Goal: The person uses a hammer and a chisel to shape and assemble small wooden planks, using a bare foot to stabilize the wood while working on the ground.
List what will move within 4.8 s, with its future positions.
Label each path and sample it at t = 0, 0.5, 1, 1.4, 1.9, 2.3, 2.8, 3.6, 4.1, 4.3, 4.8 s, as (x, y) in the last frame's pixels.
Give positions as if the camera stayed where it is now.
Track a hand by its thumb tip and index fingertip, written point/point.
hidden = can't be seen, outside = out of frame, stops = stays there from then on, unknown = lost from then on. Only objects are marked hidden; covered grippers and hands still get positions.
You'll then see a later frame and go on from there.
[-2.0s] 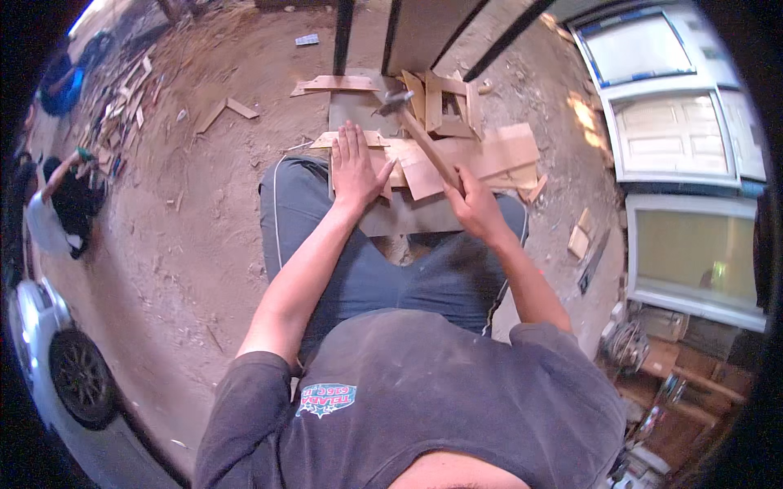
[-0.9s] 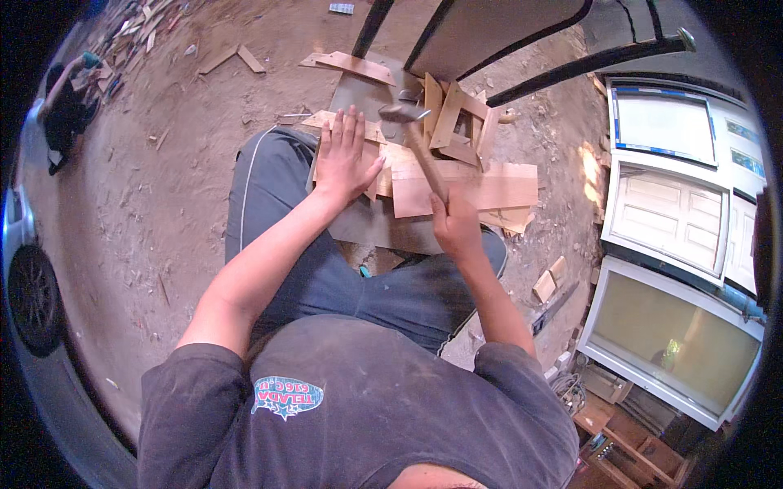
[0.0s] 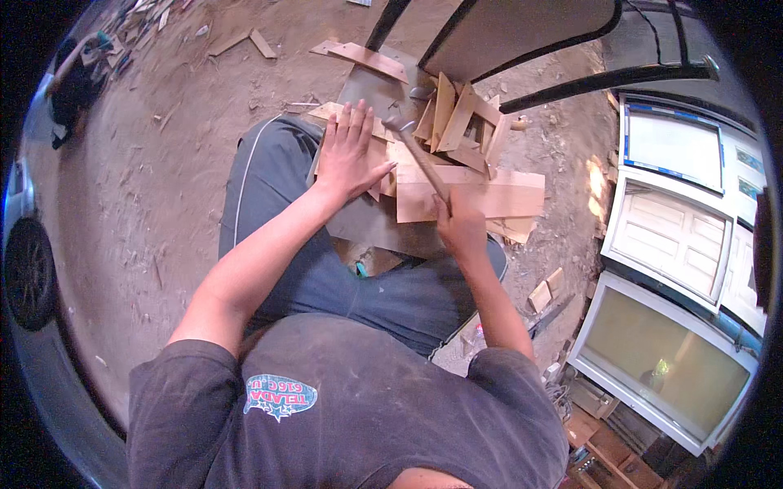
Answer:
hammer with wooden handle: (422, 160) (427, 167) (468, 152) (440, 163) (427, 172) (420, 168) (440, 164) (438, 179) (432, 165) (429, 171) (463, 211)
joined mitered wooden slats: (350, 123) (349, 124) (352, 127) (351, 124) (350, 124) (352, 122) (356, 126) (358, 126) (362, 126) (363, 126) (373, 130)
right hand: (435, 197)/(447, 196) (443, 199)/(453, 194) (469, 185)/(475, 183) (444, 194)/(453, 189) (439, 202)/(445, 198) (437, 197)/(445, 194) (447, 200)/(454, 196) (441, 204)/(450, 201) (441, 202)/(450, 201) (441, 202)/(451, 204) (459, 250)/(462, 260)

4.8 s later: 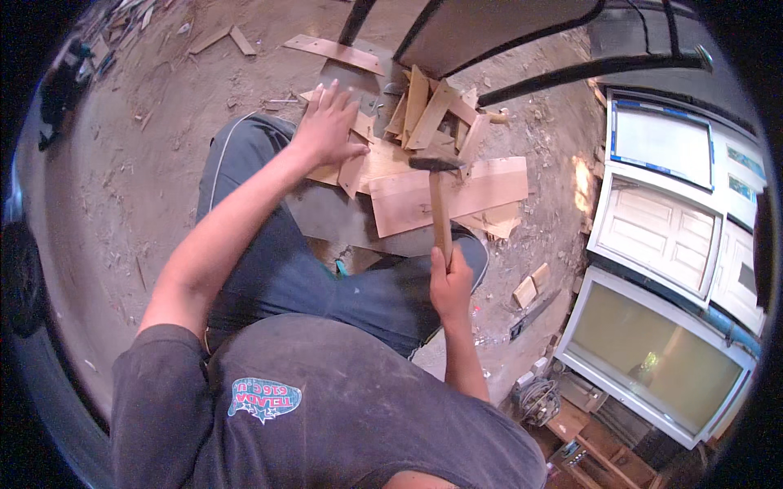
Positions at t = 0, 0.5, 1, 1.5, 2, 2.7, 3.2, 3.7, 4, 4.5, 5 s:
hammer with wooden handle: (439, 208) (429, 220) (430, 209) (437, 252) stops
joined mitered wooden slats: (347, 126) (387, 171) (367, 296) (376, 397) (338, 442) outside outside outside outside (343, 412) (334, 435)
left hand: (362, 147)/(355, 100) (369, 172)/(362, 156) (357, 296)/(347, 286) (366, 399)/(363, 386) (320, 446)/(326, 429) outside/(330, 488) outside outside outside/(313, 483) (306, 398)/(295, 390) (306, 430)/(297, 417)
right hand: (435, 248)/(439, 258) (428, 253)/(433, 262) (430, 231)/(442, 236) (390, 427)/(357, 405) (365, 467)/(368, 456) outside outside outside outside (388, 431)/(399, 431) (378, 442)/(387, 444)

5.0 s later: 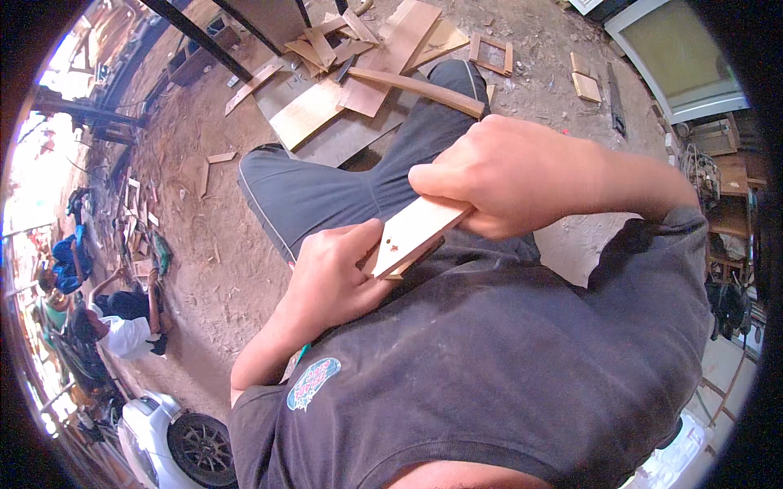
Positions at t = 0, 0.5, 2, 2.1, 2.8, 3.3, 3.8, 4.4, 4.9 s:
hammer with wooden handle: (410, 84) (410, 84) (391, 81) (385, 75) (337, 96) (352, 79) (334, 85) (332, 77) (336, 76)
joined mitered wooden slats: (411, 235) (386, 236) (309, 125) (309, 125) (296, 133) (296, 126) (292, 123) stops
left hand: (398, 264)/(376, 252) (407, 279)/(381, 226) (295, 113)/(290, 123) (299, 113)/(288, 121) (322, 116)/(290, 104) (320, 117)/(295, 102) (317, 109)/(292, 96) stops
right hand: (458, 205)/(455, 189) (434, 226)/(438, 213) (407, 95)/(407, 78) (399, 87)/(398, 75) (348, 99)/(354, 94) (362, 87)/(358, 75) (341, 91)/(335, 80) stops

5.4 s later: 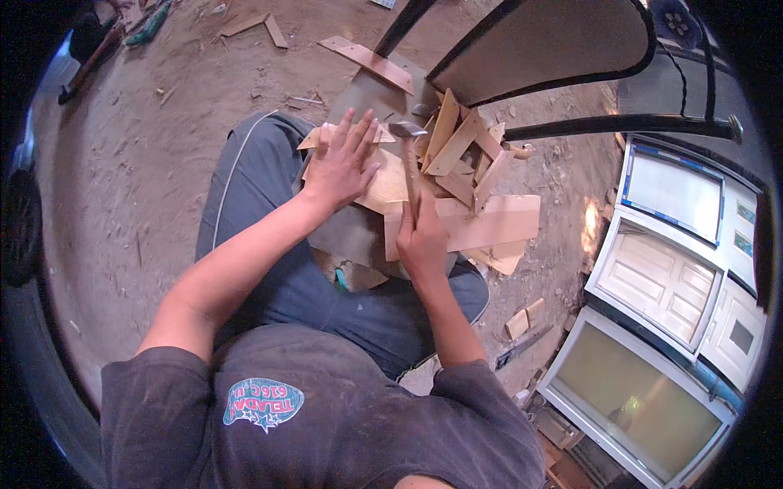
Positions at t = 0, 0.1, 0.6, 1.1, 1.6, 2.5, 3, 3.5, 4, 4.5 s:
hammer with wooden handle: (411, 175) (407, 176) (406, 177) (402, 173) (424, 186) (451, 231) (447, 288) (437, 370) (480, 374) (421, 279)
joined mitered wooden slats: (344, 138) (341, 137) (341, 138) (337, 137) (338, 139) (362, 136) (380, 199) (360, 343) (360, 355) (357, 174)
left hand: (374, 162)/(374, 121) (371, 163)/(370, 121) (374, 164)/(373, 122) (373, 164)/(371, 120) (374, 161)/(373, 119) (369, 149)/(371, 128) (365, 227)/(382, 228) (356, 338)/(376, 336) (337, 354)/(360, 345) (363, 145)/(356, 151)
right hand: (404, 207)/(418, 186) (400, 206)/(413, 183) (403, 201)/(413, 180) (401, 201)/(410, 183) (418, 211)/(431, 195) (436, 255)/(453, 239) (432, 320)/(453, 299) (449, 393)/(470, 386) (454, 397)/(470, 384) (406, 306)/(403, 302)

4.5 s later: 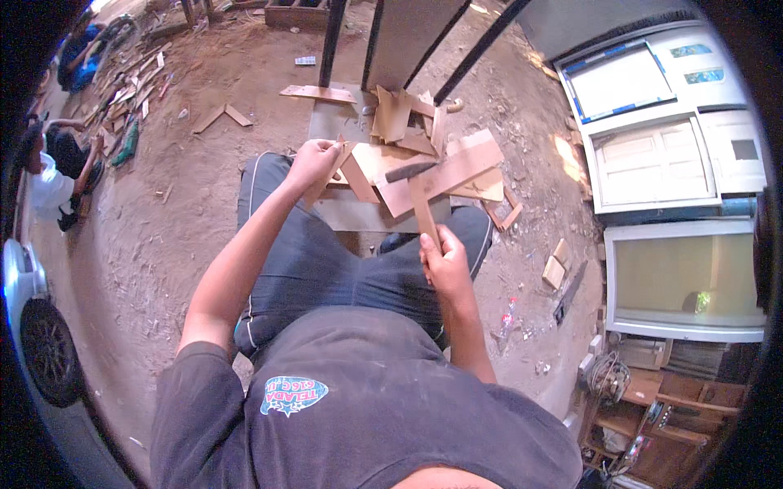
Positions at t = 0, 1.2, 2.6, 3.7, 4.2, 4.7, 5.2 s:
hammer with wooden handle: (422, 210) (388, 168) (392, 153) (385, 148) (387, 156) (402, 152) (404, 140)
joined mitered wooden slats: (345, 169) (322, 144) stops
left hand: (340, 145)/(338, 155) (356, 158)/(337, 123) (365, 151)/(342, 122) stops
right hand: (422, 236)/(419, 239) (387, 183)/(390, 175) (403, 172)/(412, 171) (405, 168)/(414, 166) (409, 173)/(415, 168) (409, 168)/(416, 167) (406, 161)/(416, 164)

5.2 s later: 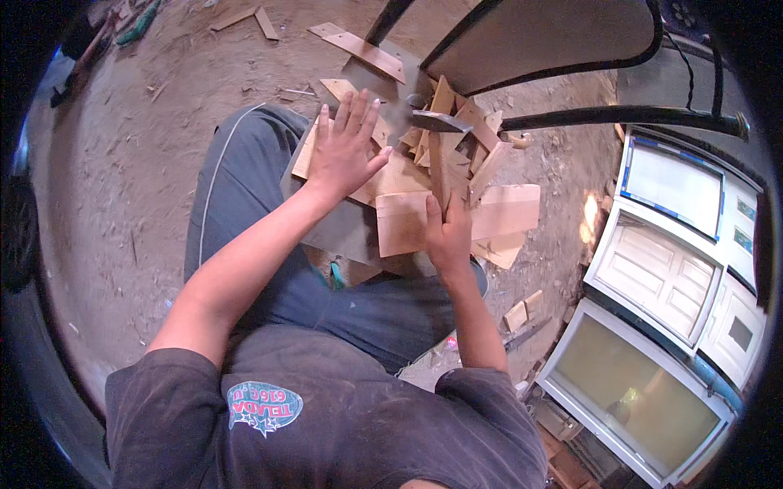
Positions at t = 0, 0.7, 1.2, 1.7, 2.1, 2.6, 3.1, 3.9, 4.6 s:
hammer with wooden handle: (439, 165) (437, 173) (421, 170) (414, 171) (418, 171) (415, 172) (420, 165) (410, 164) (416, 298)
left hand: (388, 149)/(377, 101) (386, 150)/(378, 102) (386, 152)/(381, 101) (385, 150)/(379, 102) (388, 149)/(379, 104) (389, 154)/(375, 105) (390, 153)/(374, 105) (392, 154)/(373, 104) (364, 150)/(353, 123)
right hand: (428, 195)/(438, 200) (426, 196)/(437, 198) (423, 203)/(433, 205) (415, 197)/(429, 203) (420, 202)/(433, 206) (417, 201)/(429, 203) (417, 196)/(428, 201) (411, 198)/(424, 204) (407, 320)/(410, 326)

